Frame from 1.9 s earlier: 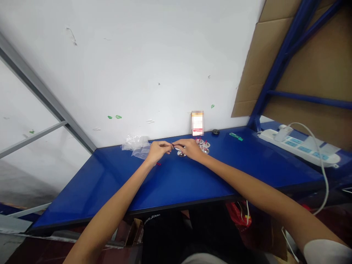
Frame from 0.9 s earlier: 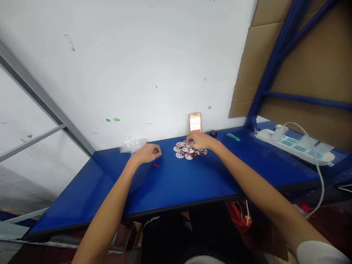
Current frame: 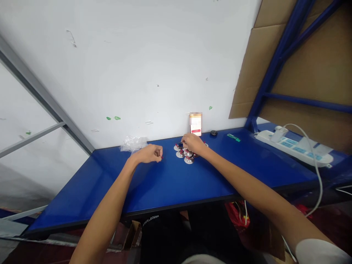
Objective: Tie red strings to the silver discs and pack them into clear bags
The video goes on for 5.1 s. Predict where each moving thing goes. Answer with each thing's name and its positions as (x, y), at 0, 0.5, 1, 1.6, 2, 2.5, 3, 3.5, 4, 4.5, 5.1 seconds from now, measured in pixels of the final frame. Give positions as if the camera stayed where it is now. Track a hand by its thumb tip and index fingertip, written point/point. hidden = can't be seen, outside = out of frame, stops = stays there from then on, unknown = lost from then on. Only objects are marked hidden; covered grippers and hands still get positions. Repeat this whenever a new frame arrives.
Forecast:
silver printed disc: (183, 144) (174, 143) (172, 146) (172, 146) (171, 146) (170, 144) (174, 140) (183, 138) hidden hidden hidden
red string: (162, 152) (165, 145) (169, 147) (170, 147) (169, 148) (169, 145) hidden hidden hidden hidden hidden
pile of silver printed discs: (189, 153) (189, 153) (189, 153) (189, 153) (189, 153) (189, 153) (189, 153) (189, 153) (193, 151) (178, 148) (173, 150)
left hand: (161, 161)/(161, 159) (168, 146)/(168, 143) (170, 146)/(170, 146) (171, 147)/(171, 147) (172, 147)/(171, 147) (172, 146)/(169, 143) (169, 143)/(171, 141) (175, 151)/(175, 152) (182, 156)/(183, 148) (175, 155)/(175, 149) (154, 155)/(156, 146)
right hand: (184, 142)/(183, 143) (179, 143)/(176, 142) (175, 149)/(170, 146) (174, 148)/(169, 146) (173, 148)/(168, 144) (172, 146)/(170, 145) (176, 143)/(172, 140) (181, 140)/(180, 140) (193, 157)/(187, 142) (180, 155)/(174, 144) (179, 149)/(174, 141)

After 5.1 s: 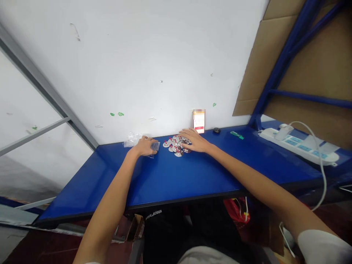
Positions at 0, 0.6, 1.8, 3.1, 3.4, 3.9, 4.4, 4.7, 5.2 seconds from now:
pile of silver printed discs: (177, 145) (184, 144) stops
small clear plastic bag: (154, 146) (171, 140) (179, 140) (180, 142) (180, 138) (181, 139) (182, 138) (181, 140) (180, 140)
left hand: (156, 151)/(159, 142) (172, 136)/(170, 144) (177, 141)/(172, 143) (178, 143)/(176, 150) (170, 139)/(170, 142) (176, 149)/(180, 145) (177, 146)/(178, 147) (172, 138)/(171, 139) (176, 139)/(177, 137)
right hand: (181, 144)/(177, 136) (175, 143)/(174, 133) (181, 149)/(175, 133) (178, 149)/(178, 142) (182, 144)/(181, 138) (184, 144)/(184, 137) (184, 143)/(185, 137) (183, 146)/(182, 138) (180, 148)/(180, 141)

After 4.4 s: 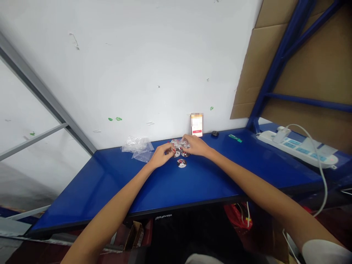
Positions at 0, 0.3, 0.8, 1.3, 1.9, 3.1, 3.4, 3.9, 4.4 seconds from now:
small clear plastic bag: (179, 143) (178, 145) (177, 146) (185, 137) (183, 140) (177, 145) (177, 148) (183, 144) (179, 146)
silver printed disc: (173, 150) (170, 146) (175, 146) (186, 144) (185, 145) (182, 148) (183, 150) (184, 145) (183, 148)
silver printed disc: (182, 164) (182, 164) (182, 164) (182, 164) (179, 162) (171, 145) (171, 148) (164, 146) (168, 148)
left hand: (174, 151)/(176, 152) (169, 143)/(169, 144) (174, 144)/(175, 142) (178, 158)/(182, 155) (181, 160)/(180, 161) (170, 145)/(171, 143) (172, 146)/(172, 143) (164, 141)/(166, 141) (177, 149)/(176, 147)
right hand: (182, 148)/(183, 142) (181, 151)/(180, 143) (178, 153)/(178, 146) (184, 138)/(182, 139) (180, 143)/(180, 141) (178, 159)/(172, 137) (179, 160)/(171, 143) (178, 154)/(179, 146) (177, 158)/(174, 143)

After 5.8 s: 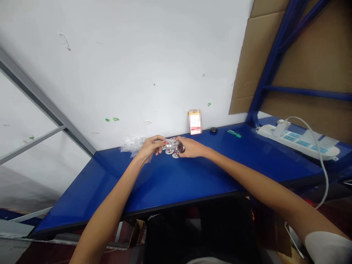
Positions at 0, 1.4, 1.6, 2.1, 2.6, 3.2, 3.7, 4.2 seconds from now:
small clear plastic bag: (173, 144) (177, 139) (176, 139) (173, 143) (175, 143) (173, 145) (168, 145) (160, 149)
silver printed disc: (180, 147) (181, 142) (179, 142) (173, 146) (176, 145) (173, 147) (168, 147) hidden
left hand: (167, 143)/(166, 142) (171, 144)/(169, 140) (170, 141)/(166, 138) (169, 141)/(167, 141) (172, 143)/(173, 142) (169, 143)/(170, 140) (166, 142)/(164, 143) (155, 147)/(157, 148)
right hand: (178, 156)/(175, 144) (177, 149)/(177, 141) (173, 149)/(175, 140) (175, 139)/(175, 143) (175, 138)/(176, 138) (176, 142)/(174, 141) (175, 143)/(173, 139) (170, 160)/(164, 148)

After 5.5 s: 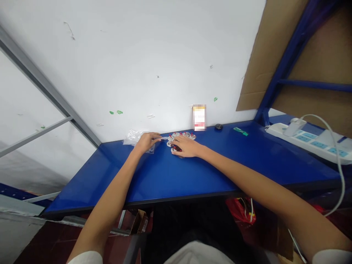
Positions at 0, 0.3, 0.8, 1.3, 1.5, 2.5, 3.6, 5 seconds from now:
small clear plastic bag: (164, 139) (163, 140) (163, 140) (163, 138) (161, 137) (163, 133) (161, 132) (163, 136)
left hand: (161, 140)/(163, 140) (161, 141)/(162, 142) (163, 138)/(163, 136) (159, 137)/(158, 134) (157, 135)/(156, 131) (159, 133)/(159, 129) (158, 131)/(159, 133) (160, 134)/(162, 134)
right hand: (173, 153)/(170, 145) (173, 153)/(170, 146) (173, 153)/(171, 145) (168, 133)/(165, 130) (161, 131)/(161, 128) (163, 129)/(162, 121) (163, 130)/(160, 121) (164, 129)/(163, 130)

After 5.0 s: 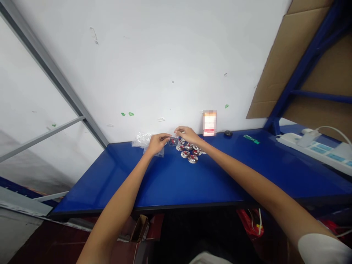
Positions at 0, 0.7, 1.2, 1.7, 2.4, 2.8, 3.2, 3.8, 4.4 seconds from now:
small clear plastic bag: hidden hidden hidden hidden (159, 146) (159, 144) (159, 136) (162, 143) (167, 138)
left hand: (171, 138)/(172, 138) (171, 137)/(171, 131) (170, 144)/(173, 140) (170, 144)/(173, 143) (164, 144)/(165, 141) (161, 144)/(162, 145) (160, 132)/(161, 130) (163, 144)/(165, 142) (168, 132)/(165, 131)
right hand: (175, 133)/(174, 134) (174, 136)/(174, 137) (175, 139)/(172, 137) (176, 140)/(174, 140) (188, 138)/(183, 136) (197, 143)/(193, 144) (196, 143)/(191, 142) (187, 154)/(184, 153) (189, 146)/(185, 141)

